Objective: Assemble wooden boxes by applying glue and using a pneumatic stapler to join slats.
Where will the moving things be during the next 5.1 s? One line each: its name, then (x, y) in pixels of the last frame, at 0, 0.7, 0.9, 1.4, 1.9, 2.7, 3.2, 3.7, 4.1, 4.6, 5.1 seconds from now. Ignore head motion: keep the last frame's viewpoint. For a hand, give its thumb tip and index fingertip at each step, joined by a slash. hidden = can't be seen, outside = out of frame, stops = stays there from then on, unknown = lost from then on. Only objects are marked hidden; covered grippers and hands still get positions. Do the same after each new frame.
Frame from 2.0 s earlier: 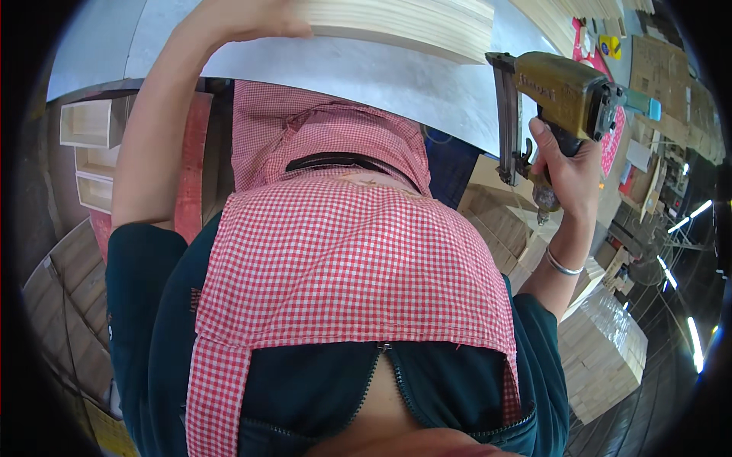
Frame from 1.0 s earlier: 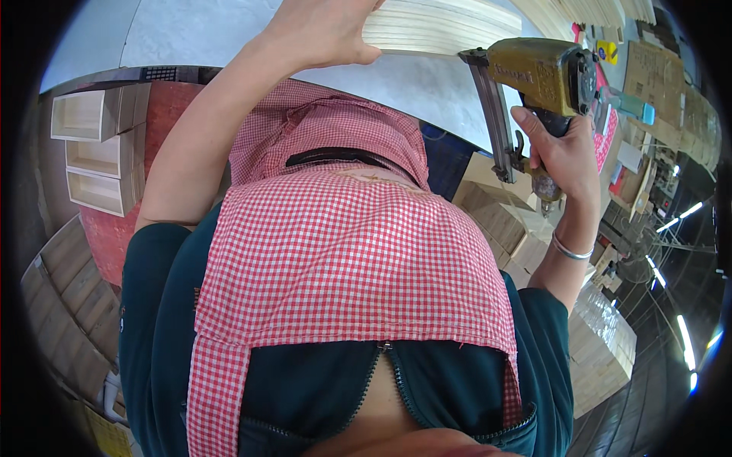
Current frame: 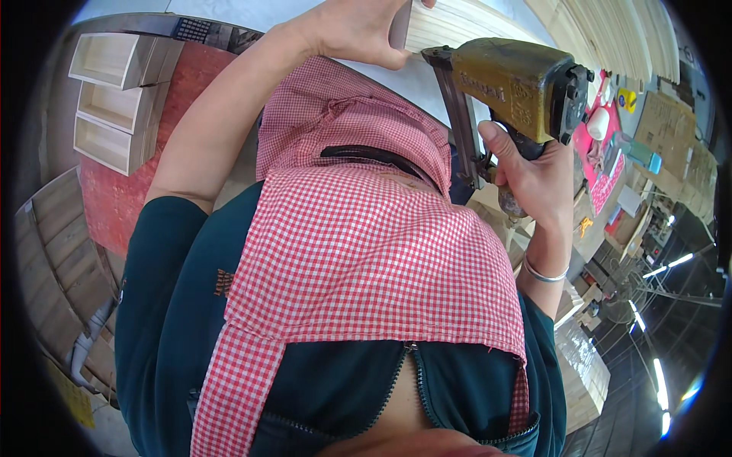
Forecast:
pneumatic stapler: (509, 94) (536, 122) (552, 147) (501, 135) (503, 129) (527, 122) (534, 130) (572, 157) (579, 132) (578, 124) (553, 116)
wooden box with base: (469, 25) outside outside (432, 20) (431, 27) (433, 33) (429, 32) (462, 26) (430, 19) (433, 28) (439, 28)
left hand: (402, 61)/(420, 18) (360, 101)/(338, 37) outside outside outside outside outside (447, 30)/outside (489, 63)/(494, 6) (462, 86)/(464, 6) (366, 70)/outside
right hand: (483, 131)/(496, 119) (506, 150)/(525, 129) (524, 167)/(538, 146) (475, 173)/(492, 154) (479, 156)/(494, 146) (500, 153)/(512, 143) (502, 159)/(512, 155) (544, 166)/(547, 172) (558, 143)/(557, 156) (552, 138)/(558, 142) (525, 138)/(533, 138)

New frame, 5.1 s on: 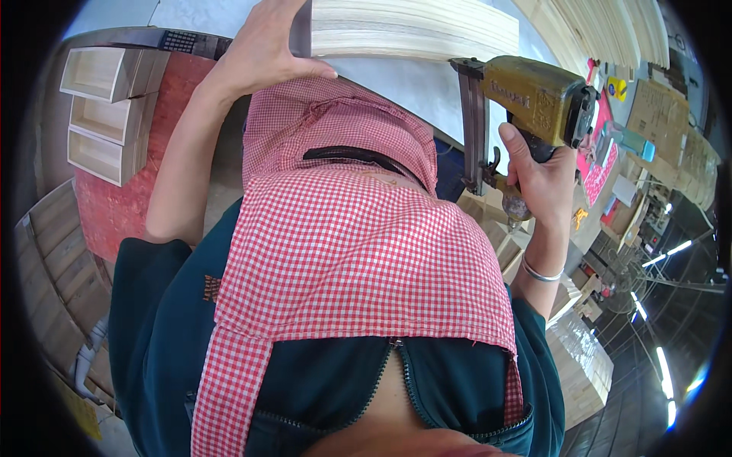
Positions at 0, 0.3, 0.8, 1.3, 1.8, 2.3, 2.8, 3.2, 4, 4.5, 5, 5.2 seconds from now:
pneumatic stapler: (530, 105) (517, 102) (507, 94) (435, 99) (422, 85) (345, 23) (346, 17) (548, 129) (561, 161) (547, 176) hidden hidden
wooden box with base: (406, 25) (402, 28) (399, 32) (432, 23) (425, 16) outside (405, 8) (407, 15) (242, 5) (85, 147) (114, 112) (89, 123)
left hand: (335, 73)/outside (335, 67)/outside (326, 70)/outside (371, 73)/outside (375, 66)/outside (377, 67)/outside unknown
right hand: (501, 130)/(510, 130) (495, 129)/(503, 137) (499, 131)/(512, 131) (439, 140)/(463, 116) (435, 134)/(459, 112) (430, 83)/(450, 63) (432, 77)/(454, 68) (552, 124)/(561, 124) (552, 159)/(565, 163) (576, 154)/(585, 160) (577, 128)/(583, 125) (539, 81)/(554, 70)

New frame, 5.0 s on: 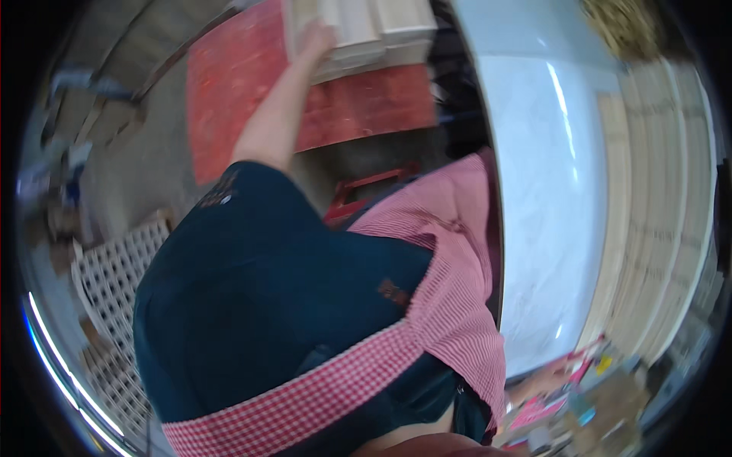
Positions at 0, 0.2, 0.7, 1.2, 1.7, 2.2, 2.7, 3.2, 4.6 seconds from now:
wooden box with base: (345, 25) (331, 1) (383, 25) stops
folding wooden slat frame: (612, 217) (612, 217) (610, 228) (610, 238) (581, 243) (556, 266) stops
left hand: (326, 28)/(324, 28) (313, 21)/(305, 14) (487, 27)/outside (586, 98)/(593, 102) (542, 163)/(557, 171) (567, 215)/(564, 198) (562, 220)/(564, 209) (519, 227)/(569, 202) (518, 221)/(569, 203)
right hand: (565, 359)/(569, 359) (568, 317)/(581, 316) (568, 312)/(587, 299) (578, 327)/(587, 325) (560, 292)/(569, 284) (534, 267)/(543, 273) (534, 267)/(542, 273) (533, 267)/(545, 266) (530, 225)/(541, 235)

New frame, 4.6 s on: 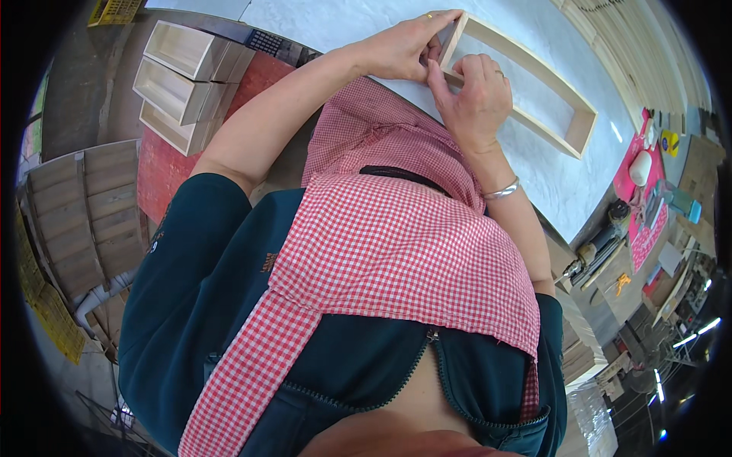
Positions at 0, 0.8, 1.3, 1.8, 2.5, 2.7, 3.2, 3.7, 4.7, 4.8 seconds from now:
pneumatic stapler: (612, 223) (613, 223) (623, 228) (557, 169) (553, 163) (552, 161) (546, 163) (543, 156) stops
folding wooden slat frame: (518, 83) (537, 70) (545, 66) stops
left hand: (434, 78)/(462, 16) (480, 86)/(471, 31) (498, 87)/(484, 46) (488, 92)/(478, 41) (487, 96)/(476, 41) (487, 96)/(475, 41) (500, 77)/(488, 52) (501, 68)/(491, 51) stops
right hand: (437, 70)/(457, 68) (599, 227)/(607, 238) (597, 230)/(604, 231) (514, 181)/(538, 173) (510, 174)/(533, 165) (509, 173)/(531, 165) (504, 181)/(531, 173) (496, 180)/(530, 166) stops

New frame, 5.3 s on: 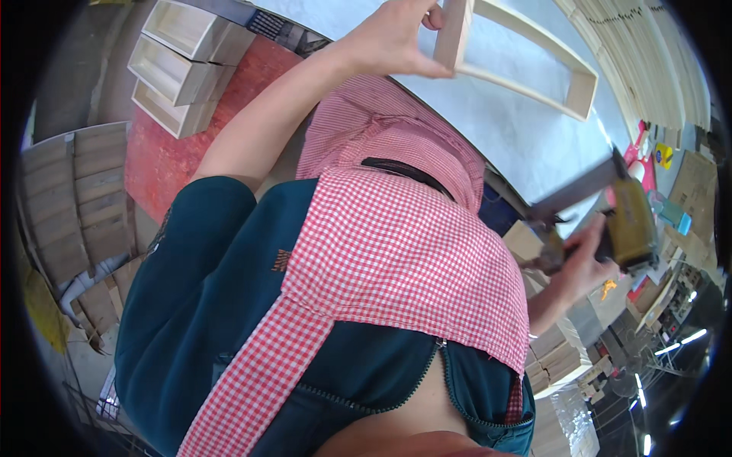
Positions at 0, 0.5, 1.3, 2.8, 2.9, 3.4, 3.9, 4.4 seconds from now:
pneumatic stapler: (618, 219) (612, 232) hidden (602, 229) stops
folding wooden slat frame: (517, 55) (544, 99) (502, 58) stops
white glue bottle with red nozzle: (636, 170) (634, 169) (633, 168) (508, 53) (510, 47) (524, 28) (565, 82) (595, 144)
left hand: (447, 70)/(442, 13) (427, 100)/outside outside/(410, 18) (486, 122)/(506, 92) (486, 122)/(507, 92) (484, 122)/(509, 91) (482, 123)/(507, 91) (477, 121)/(506, 88)
right hand: (597, 215)/(584, 223) (599, 244)/(608, 246) (625, 161)/(635, 179) (506, 62)/(541, 44) (507, 56)/(543, 39) (519, 34)/(557, 24) (561, 86)/(596, 86) (593, 145)/(620, 152)

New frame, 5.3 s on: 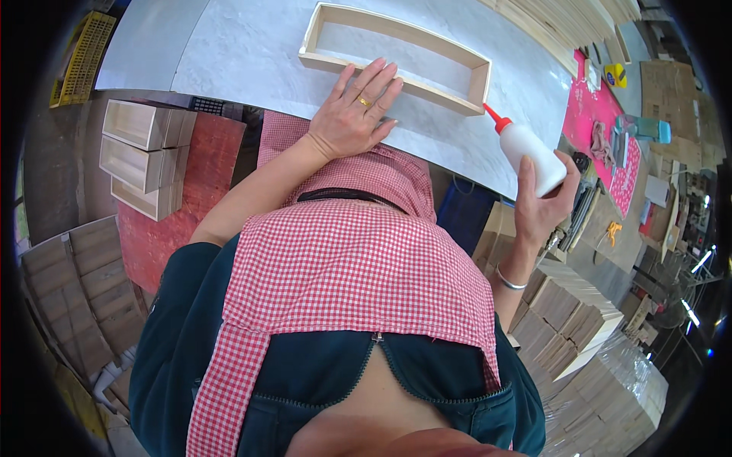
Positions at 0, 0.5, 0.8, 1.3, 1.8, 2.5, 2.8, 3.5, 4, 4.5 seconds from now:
white glue bottle with red nozzle: (530, 155) (370, 80) (373, 80) (461, 125) (520, 160) (616, 115) (609, 109) (620, 125) stops
flat wooden base panel: hidden hidden hidden hidden hidden hidden hidden (588, 352) (650, 188) (410, 70)
left hand: (392, 121)/(402, 79) (393, 127)/(398, 106) (393, 128)/(395, 107) (395, 124)/(396, 102) (393, 124)/(395, 102) (376, 131)/(386, 106) (365, 128)/(378, 104) (369, 123)/(383, 99) (407, 125)/(421, 94) (310, 53)/(325, 49)
right hand: (526, 159)/(556, 152) (385, 93)/(421, 64) (387, 91)/(424, 63) (473, 136)/(509, 122) (522, 164)/(548, 162) (595, 113)/(601, 130) (588, 104)/(594, 120) (596, 349)/(587, 360) (620, 237)/(637, 243) (448, 147)/(475, 83)

